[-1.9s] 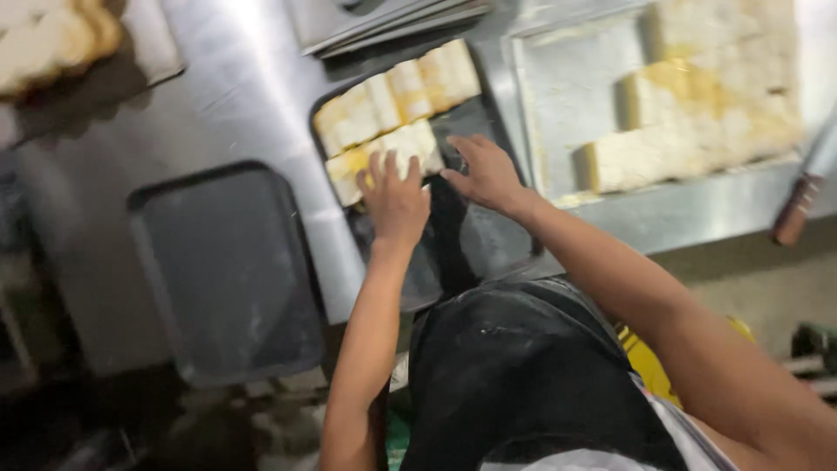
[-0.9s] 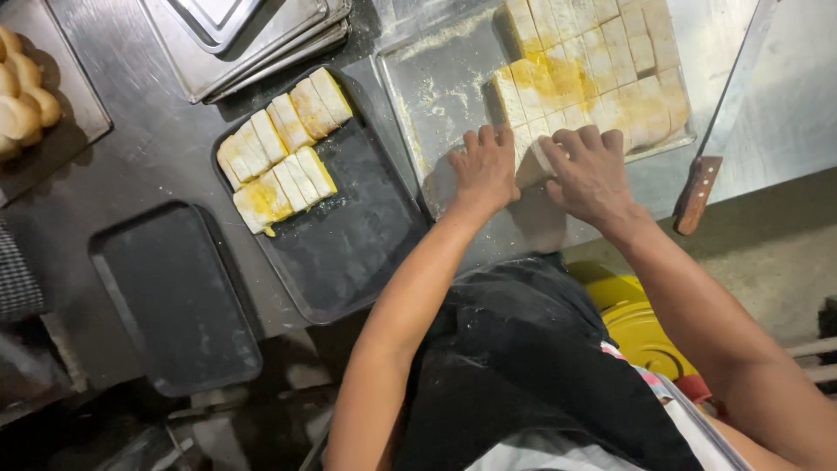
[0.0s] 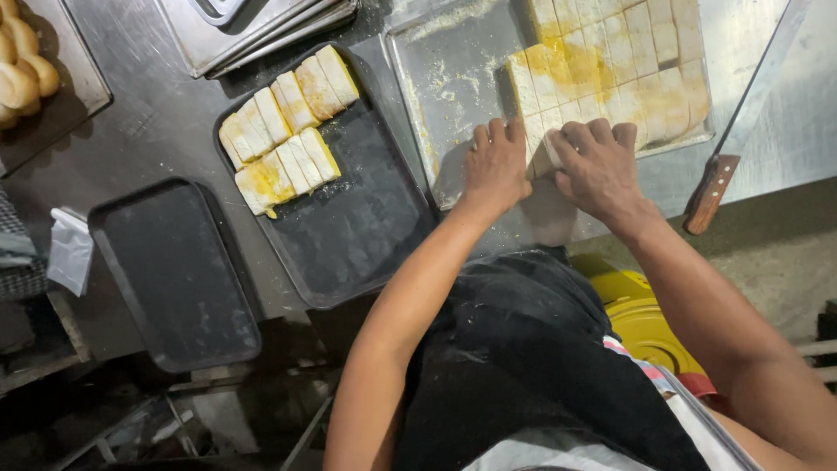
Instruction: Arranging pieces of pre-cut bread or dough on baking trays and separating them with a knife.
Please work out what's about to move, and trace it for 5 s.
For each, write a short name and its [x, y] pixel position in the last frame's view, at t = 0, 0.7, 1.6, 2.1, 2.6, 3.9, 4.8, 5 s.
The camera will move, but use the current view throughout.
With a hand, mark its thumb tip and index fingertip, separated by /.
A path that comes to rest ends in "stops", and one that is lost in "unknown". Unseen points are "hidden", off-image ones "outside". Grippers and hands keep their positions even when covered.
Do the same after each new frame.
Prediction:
small bunch of pale bread slices: [519, 149] [483, 162] [472, 159] [488, 155] [350, 159] [329, 151] [329, 136] [329, 136]
small bunch of floury bread slices: [551, 139] [525, 143] [512, 149] [526, 144] [424, 153] [469, 150] [584, 15] [588, 8]
left hand: [524, 189]/[514, 125] [499, 208]/[481, 124] [488, 199]/[472, 119] [497, 187]/[490, 126] [382, 183]/[343, 130] [370, 181]/[339, 135] [380, 164]/[363, 127] [382, 165]/[360, 129]
right hand: [562, 178]/[553, 135] [542, 185]/[538, 127] [518, 194]/[485, 101] [532, 176]/[484, 101] [415, 173]/[360, 107] [450, 186]/[429, 113] [547, 26]/outside outside

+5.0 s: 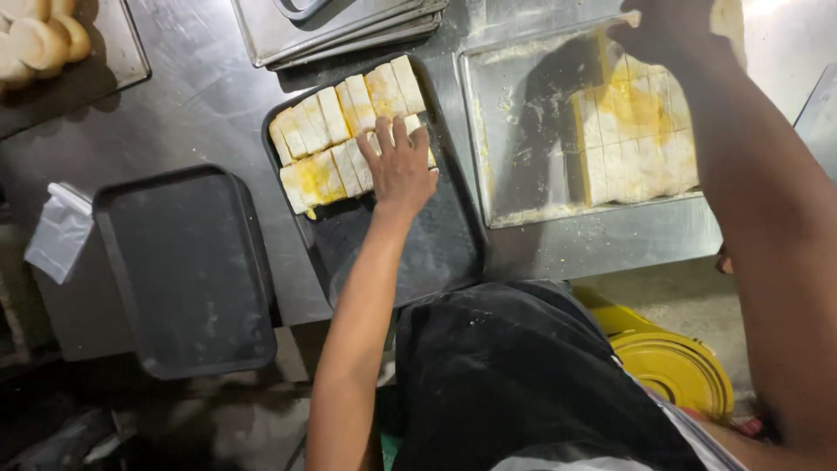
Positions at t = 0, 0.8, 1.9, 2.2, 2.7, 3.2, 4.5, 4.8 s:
yellow-edged bread slice: hidden hidden hidden [458, 114] [433, 126] [441, 121] stops
left hand: [433, 170]/[419, 131] [433, 169]/[419, 130] [437, 168]/[424, 130] [422, 162]/[412, 132] [423, 175]/[408, 141] [471, 165]/[458, 132] [615, 88]/[598, 78] [609, 91]/[592, 78]

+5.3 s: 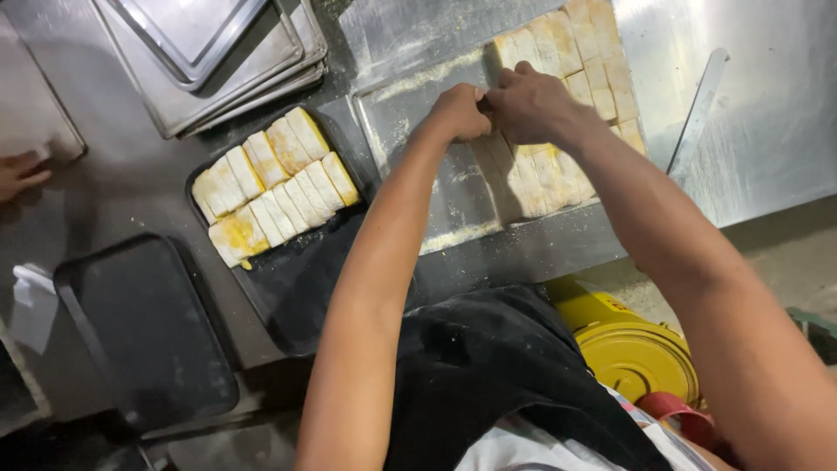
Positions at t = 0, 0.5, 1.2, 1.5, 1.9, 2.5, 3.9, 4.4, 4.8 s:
pair of white-topped bread slices: [513, 192] [513, 192] [513, 192] [513, 192] [513, 192] [513, 192] [480, 199] [452, 202] [429, 203]
pair of yellow-stained bread slices: [490, 139] [491, 134] [493, 127] [494, 130] [492, 133] [470, 141] [470, 141] [470, 141] [445, 151]
white-topped bread slice: [535, 184] [535, 184] [535, 184] [535, 184] [535, 184] [535, 184] [508, 193] [519, 197] [519, 197]
left hand: [484, 126]/[483, 108] [485, 126]/[480, 98] [484, 129]/[478, 109] [480, 130]/[484, 117] [488, 139]/[485, 123] [488, 198]/[479, 192] [471, 203]/[472, 203] [435, 204]/[439, 200] [417, 206]/[398, 183]
right hand: [499, 116]/[495, 106] [519, 117]/[503, 95] [512, 129]/[501, 112] [510, 132]/[502, 113] [511, 139]/[497, 115] [562, 207]/[561, 196] [521, 219]/[509, 218] [515, 232]/[527, 221] [471, 170]/[457, 146]

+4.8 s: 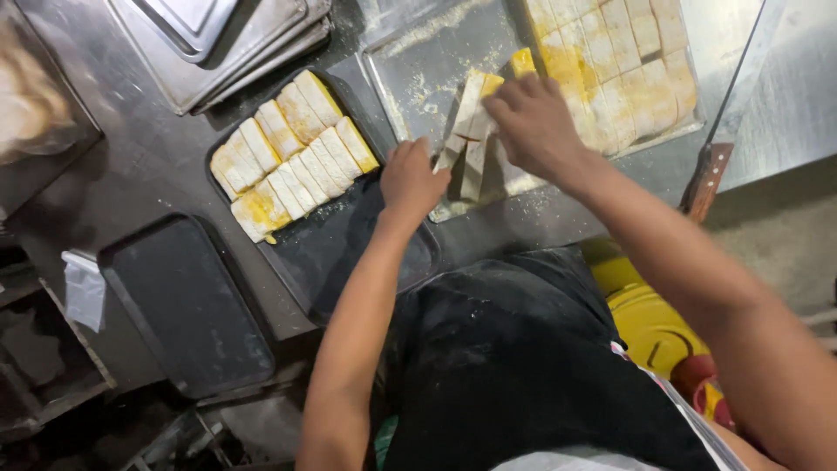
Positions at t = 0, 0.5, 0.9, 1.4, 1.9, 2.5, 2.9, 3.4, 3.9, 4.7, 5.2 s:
pair of white-topped bread slices: [460, 164] [464, 161] [473, 149] [472, 152] [461, 156] [363, 222] [302, 255] [303, 259] [295, 268] [300, 266] [303, 262]
pair of yellow-stained bread slices: [477, 105] [476, 118] [484, 117] [489, 114] [483, 101] [450, 175] stops
left hand: [446, 168]/[426, 145] [462, 157]/[445, 139] [482, 167]/[458, 135] [478, 171]/[460, 135] [470, 155]/[433, 121] [348, 239]/[327, 224] [303, 280]/[270, 262] [320, 277]/[286, 241] [313, 283]/[279, 247] [301, 280]/[283, 246] [303, 282]/[289, 250]
right hand: [505, 126]/[490, 99] [499, 115]/[477, 103] [496, 124]/[480, 113] [499, 118]/[479, 108] [512, 104]/[489, 71] [397, 232]/[384, 196] [319, 266]/[322, 228] [345, 264]/[305, 229] [310, 263]/[291, 235] [309, 254]/[304, 236] [319, 243]/[315, 235]

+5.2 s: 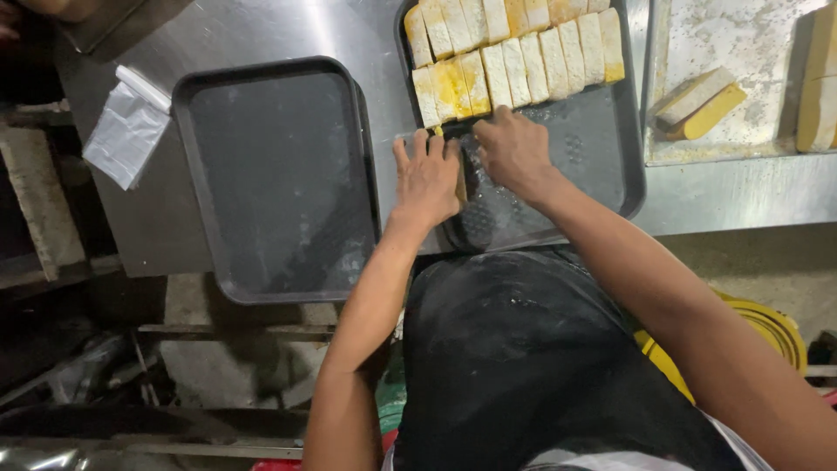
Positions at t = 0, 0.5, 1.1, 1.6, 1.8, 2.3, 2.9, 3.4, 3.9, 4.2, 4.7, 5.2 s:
pair of white-topped bread slices: [464, 164] [456, 150] [446, 154] [451, 145] stops
pair of yellow-stained bread slices: [701, 103] [701, 103] [701, 103] [684, 113] [693, 113] [606, 117] [504, 136] [501, 134] [491, 132] [484, 134] stops
yellow-topped bread slice: [820, 47] [820, 47] [820, 47] [820, 47] [820, 47] [820, 47] [820, 47] [820, 47] [820, 47] [820, 47] [820, 47] outside
white-topped bread slice: [816, 116] [816, 116] [816, 116] [816, 116] [816, 116] [816, 116] [816, 116] [816, 116] [816, 116] [816, 116] outside [833, 82]
left hand: [447, 188]/[451, 144] [440, 188]/[434, 132] [446, 191]/[428, 132] [494, 174]/[466, 127] [527, 170]/[503, 127] [603, 160]/[590, 148] [507, 165]/[486, 160] [507, 171]/[489, 157] [479, 164]/[479, 137] [482, 174]/[478, 142] [578, 149]/[563, 117] outside
right hand: [480, 150]/[481, 138] [467, 165]/[482, 129] [523, 160]/[525, 121] [707, 127]/[674, 86] [711, 120]/[699, 96] [600, 144]/[610, 86] [519, 148]/[530, 111] [517, 148]/[525, 109] [506, 163]/[511, 113] [519, 164]/[526, 113] [776, 133]/[799, 107] [800, 115]/outside

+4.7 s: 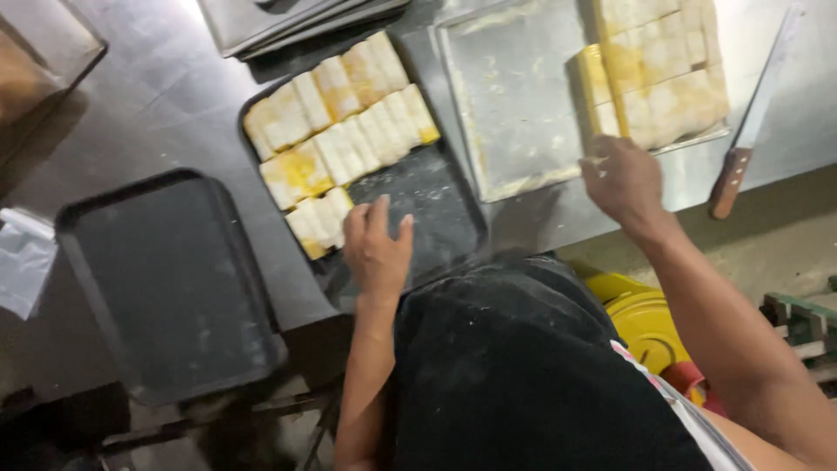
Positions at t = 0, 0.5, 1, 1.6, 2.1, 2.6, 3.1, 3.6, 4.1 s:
yellow-topped bread slice: [594, 75] [616, 56] [590, 103] [458, 172] [369, 190] [379, 214] [365, 202] stops
white-topped bread slice: [607, 124] [628, 106] [615, 118] [501, 162] [416, 189] [399, 204] [385, 197] stops
small block of bread slices: [621, 13] [621, 13] [621, 13] [621, 13] [621, 13] [621, 13] [621, 13] [621, 13] outside
left hand: [408, 220]/[383, 199] [607, 91]/[616, 74] [585, 104]/[576, 106] [466, 185]/[453, 177] [384, 200]/[361, 190] [384, 255]/[361, 217] [383, 248]/[367, 226] [436, 222]/[413, 204] [462, 213]/[440, 197]
right hand: [575, 166]/[586, 141] [601, 142]/[626, 120] [619, 143]/[621, 119] [506, 176]/[509, 155] [421, 207]/[429, 181] [401, 226]/[402, 194] [413, 218]/[417, 192] [604, 22]/outside [600, 22]/outside

